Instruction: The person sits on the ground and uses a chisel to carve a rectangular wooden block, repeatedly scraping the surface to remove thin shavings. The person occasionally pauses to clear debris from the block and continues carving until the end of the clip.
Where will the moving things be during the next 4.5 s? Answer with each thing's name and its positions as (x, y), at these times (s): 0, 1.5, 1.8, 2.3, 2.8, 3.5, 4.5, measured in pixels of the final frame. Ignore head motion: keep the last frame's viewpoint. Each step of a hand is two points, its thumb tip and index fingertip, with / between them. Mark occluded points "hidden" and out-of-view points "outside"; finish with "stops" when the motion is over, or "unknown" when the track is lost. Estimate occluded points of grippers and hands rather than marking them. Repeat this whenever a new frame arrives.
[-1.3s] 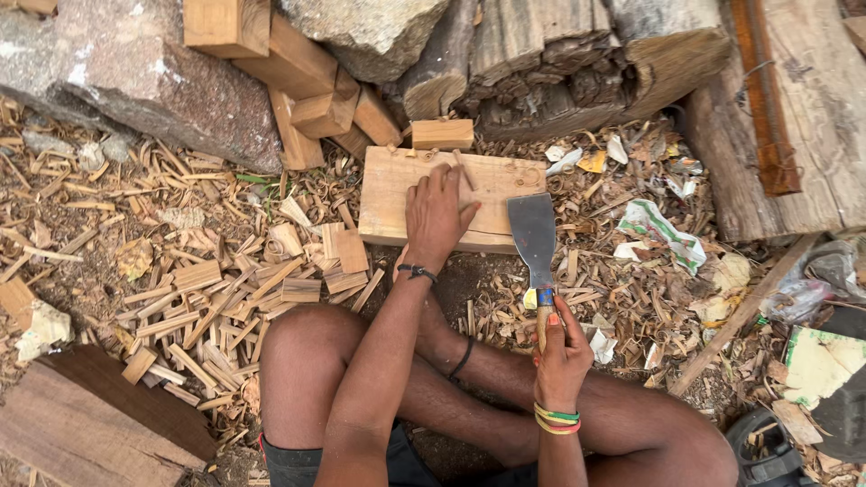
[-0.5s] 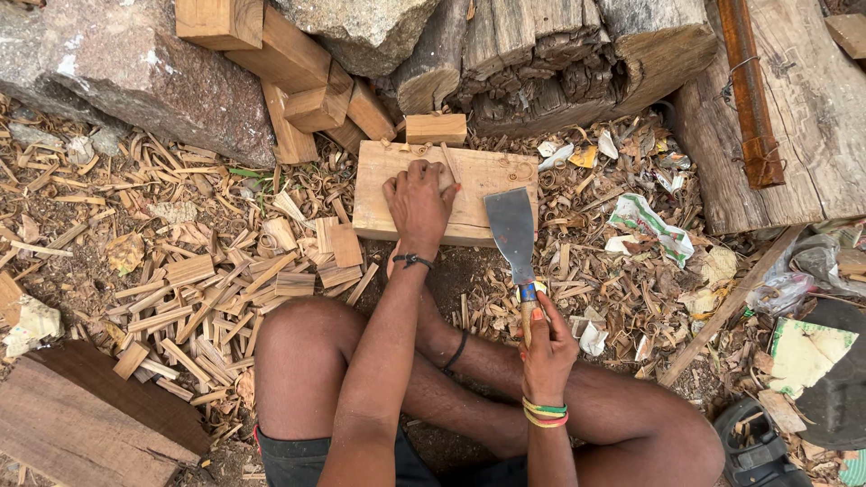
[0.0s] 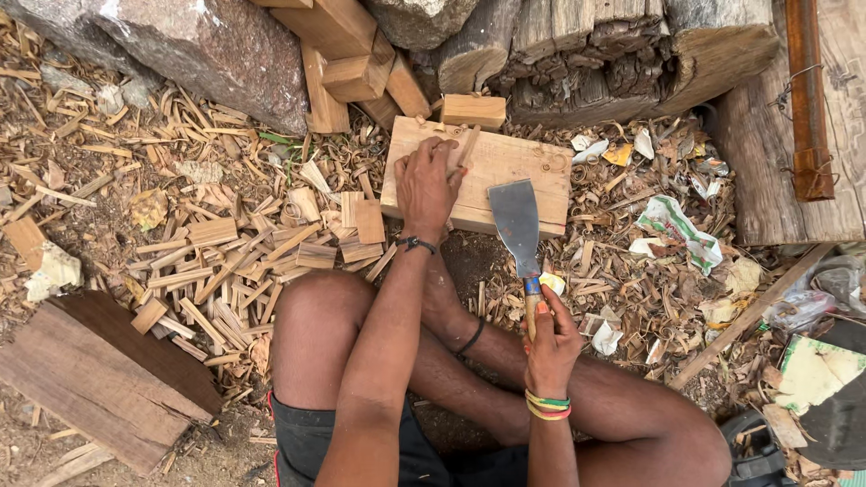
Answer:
wide-bladed chisel with wooden handle: (526, 261) (507, 246) (507, 243) (498, 239) (499, 229) (512, 208) (540, 263)
left hand: (466, 174)/(450, 143) (557, 229)/(535, 222) (551, 223)/(521, 221) (546, 222)/(522, 216) (550, 214)/(520, 209) (546, 199)/(540, 183) (487, 179)/(489, 139)
right hand: (541, 305)/(544, 286) (526, 285)/(524, 268) (524, 282)/(523, 265) (503, 280)/(506, 265) (507, 268)/(507, 254) (525, 236)/(521, 225) (547, 306)/(550, 294)

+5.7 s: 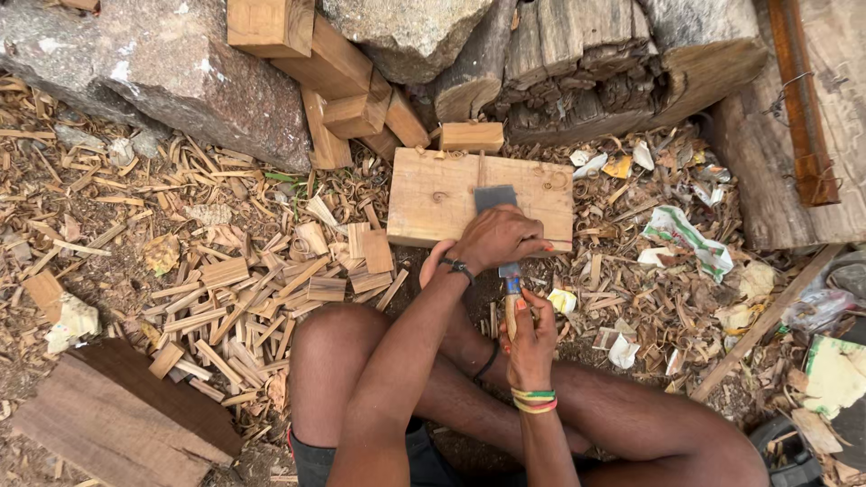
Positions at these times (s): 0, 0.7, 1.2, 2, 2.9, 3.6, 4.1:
wide-bladed chisel with wooden handle: (507, 265) (502, 236) (498, 228) (558, 281) (538, 275) (528, 275) (521, 270)
left hand: (548, 249)/(531, 244) (544, 219)/(527, 212) (539, 218)/(532, 204) (490, 211)/(486, 186) (566, 257)/(563, 201) (572, 269)/(547, 263) (567, 257)/(555, 252)
right hand: (521, 303)/(520, 293) (513, 272)/(512, 264) (512, 257)/(508, 251) (571, 325)/(571, 313) (555, 312)/(553, 302) (547, 307)/(544, 298) (540, 305)/(535, 297)

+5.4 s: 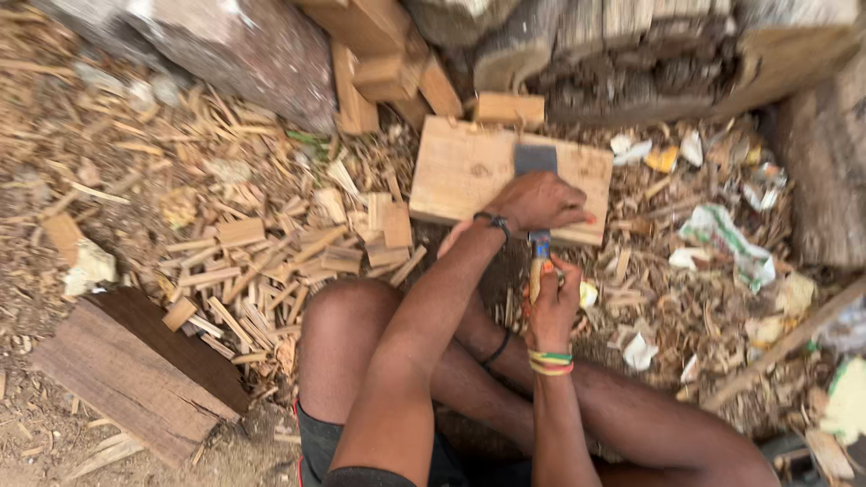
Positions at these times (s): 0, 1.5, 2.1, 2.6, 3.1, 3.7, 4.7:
wide-bladed chisel with wooden handle: (539, 227) (581, 279) (551, 279) (543, 272) (540, 258) (539, 230) (553, 259)
thin wooden stick: (518, 141) (520, 159) (521, 163) (521, 163) (521, 163) hidden (623, 115)
left hand: (591, 218)/(563, 214) (525, 200)/(527, 156) (607, 286)/(615, 246) (596, 254)/(577, 247) (591, 248)/(568, 238) (590, 216)/(579, 199) (599, 147)/(584, 135)
right hand: (549, 269)/(548, 258) (587, 324)/(588, 317) (566, 316)/(565, 306) (553, 308)/(553, 303) (547, 299)/(546, 293) (546, 266)/(544, 261) (557, 310)/(563, 299)

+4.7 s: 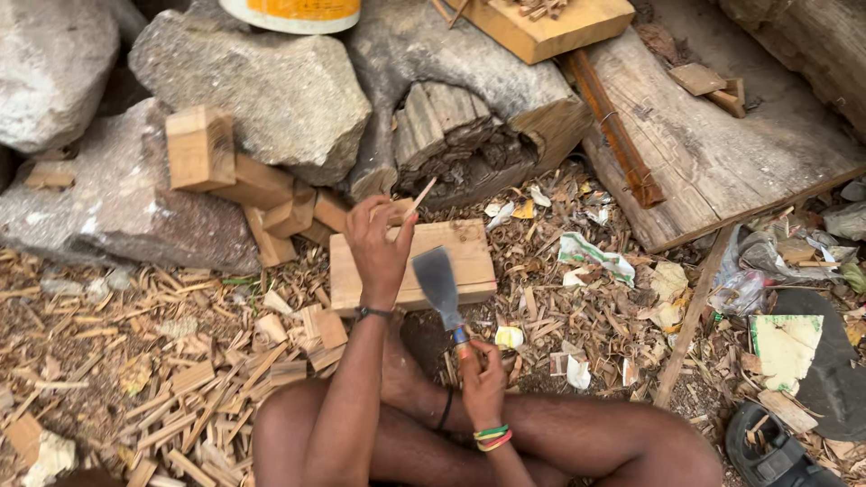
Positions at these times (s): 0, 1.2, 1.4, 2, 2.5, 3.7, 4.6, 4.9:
narrow wooden strip: hidden hidden hidden hidden hidden (355, 264) (377, 244) (383, 238)
left hand: (415, 220)/(401, 215) (156, 384)/(140, 379) (157, 413)/(145, 404) (166, 436)/(142, 418) (162, 437)/(146, 426) (384, 279)/(369, 276) (406, 262)/(389, 265) (404, 248)/(386, 256)
right hand: (466, 355)/(471, 344) (454, 340)/(460, 338) (456, 335)/(461, 335) (454, 326)/(460, 331) (452, 332)/(458, 334) (458, 347)/(458, 343) stops

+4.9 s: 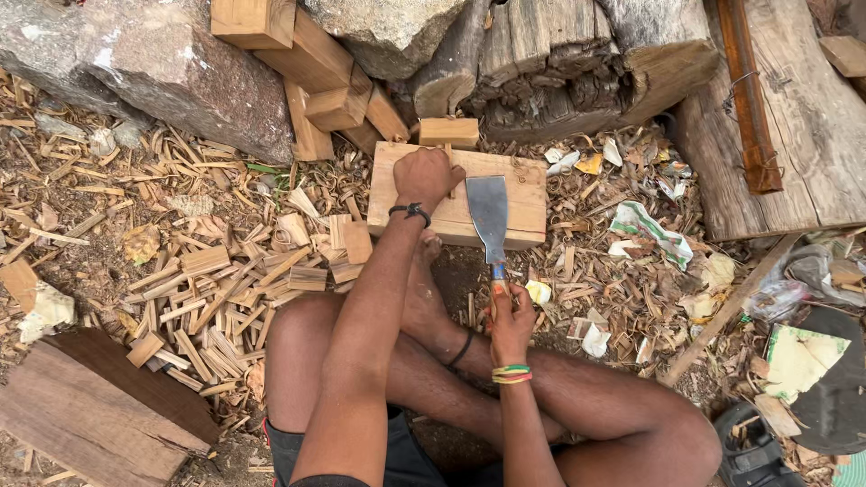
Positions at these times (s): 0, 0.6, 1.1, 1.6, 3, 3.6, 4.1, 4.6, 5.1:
wide-bladed chisel with wooden handle: (494, 250) (496, 261) (497, 264) (492, 268) (483, 273) (483, 276) (488, 274) stops
narrow wooden strip: (448, 152) (443, 170) stops
left hand: (461, 167)/(437, 172) (453, 201)/(442, 159) (445, 200)/(438, 159) (496, 247)/(485, 191) (524, 260)/(496, 264) (524, 268)/(501, 268) (531, 268)/(504, 270) stops
right hand: (498, 288)/(500, 284) (500, 300)/(509, 281) (506, 305)/(516, 281) (503, 312)/(510, 288) (496, 315)/(502, 292) (494, 317)/(501, 297) (501, 317)/(508, 295) stops

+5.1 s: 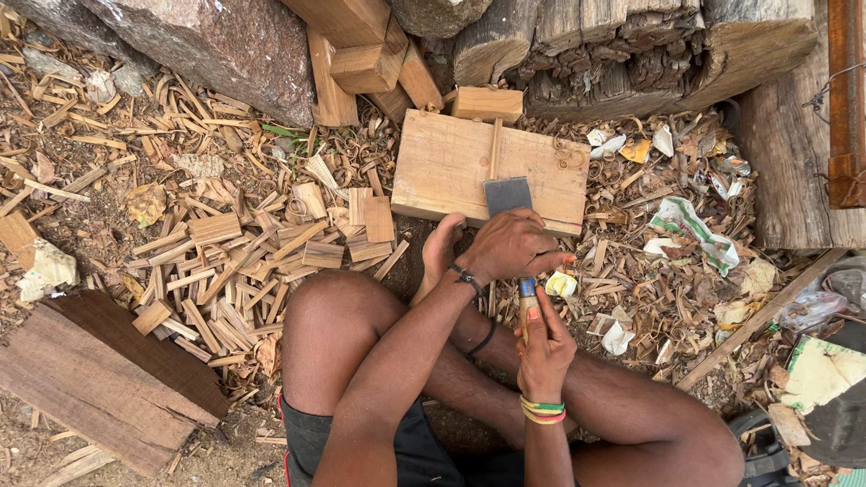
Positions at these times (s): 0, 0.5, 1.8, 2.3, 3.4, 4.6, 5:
wide-bladed chisel with wooden handle: (522, 262) (516, 263) (506, 243) (506, 242) (505, 238) (510, 214) (506, 204)
left hand: (572, 262)/(540, 263) (562, 253)/(529, 255) (555, 231)/(534, 232) (555, 223)/(534, 228) (552, 221)/(531, 228) (543, 190)/(526, 194) (558, 187)/(532, 185)
right hand: (531, 312)/(538, 289) (520, 315)/(529, 287) (505, 287)/(514, 264) (510, 286)/(520, 260) (507, 285)/(518, 257) (511, 258)/(518, 233) (512, 245)/(516, 220)

